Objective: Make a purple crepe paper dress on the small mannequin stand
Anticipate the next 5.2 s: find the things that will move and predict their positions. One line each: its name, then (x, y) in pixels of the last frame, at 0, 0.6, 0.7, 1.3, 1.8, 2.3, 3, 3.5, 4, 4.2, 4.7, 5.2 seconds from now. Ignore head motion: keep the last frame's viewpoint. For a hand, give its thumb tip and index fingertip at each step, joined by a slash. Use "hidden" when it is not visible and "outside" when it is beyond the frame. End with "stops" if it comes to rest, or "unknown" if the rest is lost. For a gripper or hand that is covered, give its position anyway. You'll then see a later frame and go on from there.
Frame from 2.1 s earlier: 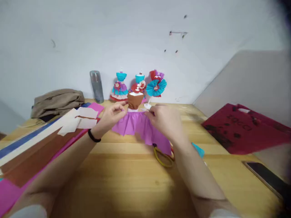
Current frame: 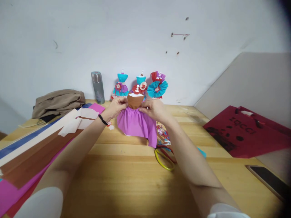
small mannequin stand with brown bodice: (135, 103) (135, 103) (136, 104) (137, 104) (138, 104) (136, 104) (128, 104) (129, 106) (130, 108) (130, 107) (128, 108) hidden
purple crepe paper skirt: (137, 124) (137, 125) (137, 125) (138, 126) (139, 126) (140, 132) (132, 139) (136, 132) (137, 135) (135, 134) (135, 130) (133, 131)
left hand: (132, 107)/(129, 105) (131, 106)/(131, 104) (132, 106)/(132, 104) (134, 105)/(130, 107) (134, 110)/(133, 109) (134, 111)/(135, 109) (126, 111)/(126, 109) (126, 113)/(128, 111) (127, 115)/(129, 114) (128, 115)/(130, 113) (125, 114)/(128, 111) unknown
right hand: (139, 109)/(139, 111) (139, 110)/(141, 114) (139, 110)/(143, 116) (140, 111)/(140, 114) (141, 110)/(140, 112) (139, 117)/(139, 115) (137, 125)/(150, 128) (145, 120)/(150, 124) (143, 117)/(150, 123) (143, 115)/(149, 122) (143, 111)/(142, 116) (139, 109)/(138, 114)

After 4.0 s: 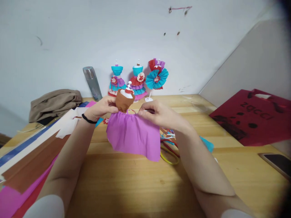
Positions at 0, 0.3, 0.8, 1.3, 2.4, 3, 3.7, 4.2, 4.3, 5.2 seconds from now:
small mannequin stand with brown bodice: (124, 104) (124, 103) (121, 104) hidden (130, 105) (133, 103) (133, 103) (126, 100) (125, 100) (123, 102)
purple crepe paper skirt: (134, 133) (132, 132) (132, 127) (129, 129) (136, 130) (137, 131) (133, 133) (133, 130) (133, 130) (127, 130)
right hand: (140, 113)/(148, 118) (140, 110)/(147, 117) (140, 105)/(139, 111) (134, 104)/(135, 109) (136, 104)/(137, 109) (141, 108)/(139, 111) (140, 109)/(138, 112) (138, 107)/(138, 114) (137, 107)/(138, 115) (132, 110)/(135, 118)

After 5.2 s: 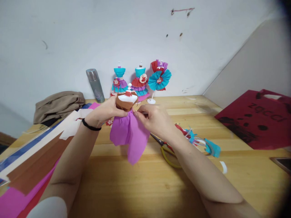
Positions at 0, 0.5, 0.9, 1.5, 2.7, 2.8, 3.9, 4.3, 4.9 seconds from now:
small mannequin stand with brown bodice: (126, 104) (124, 103) (127, 102) (128, 116) (133, 137) (134, 137) (135, 139) (121, 133) hidden
purple crepe paper skirt: (130, 132) (128, 130) (128, 130) (122, 149) (133, 173) (132, 175) (133, 174) (134, 160) hidden
left hand: (128, 115)/(134, 104) (128, 115)/(134, 101) (123, 113)/(131, 106) (124, 121)/(127, 124) (130, 142)/(134, 145) (130, 141)/(136, 148) (131, 143)/(137, 145) (122, 139)/(128, 138) unknown
right hand: (136, 111)/(139, 119) (134, 109)/(138, 117) (137, 109)/(140, 116) (131, 126)/(136, 127) (139, 144)/(144, 151) (140, 146)/(144, 152) (144, 146)/(144, 143) (134, 134)/(135, 135) (147, 125)/(145, 123)

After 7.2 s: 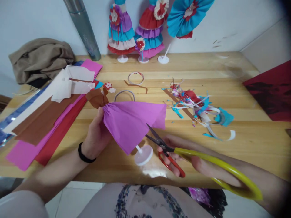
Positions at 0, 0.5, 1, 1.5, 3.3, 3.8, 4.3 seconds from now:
small mannequin stand with brown bodice: (98, 99) (103, 103) (104, 104) (104, 105) (98, 103) stops
purple crepe paper skirt: (131, 122) (130, 127) (129, 128) (130, 130) (125, 122) (124, 124) (124, 125)
left hand: (103, 106)/(113, 105) (106, 109)/(115, 107) (107, 111)/(115, 107) (108, 111)/(117, 106) (104, 107)/(112, 106) stops

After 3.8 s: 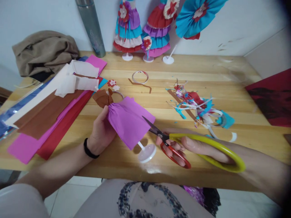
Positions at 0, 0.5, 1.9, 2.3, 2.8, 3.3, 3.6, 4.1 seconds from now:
scissors with yellow and red handles: hidden hidden (167, 139) (162, 135) (159, 134) (159, 130) (155, 130) (150, 128)

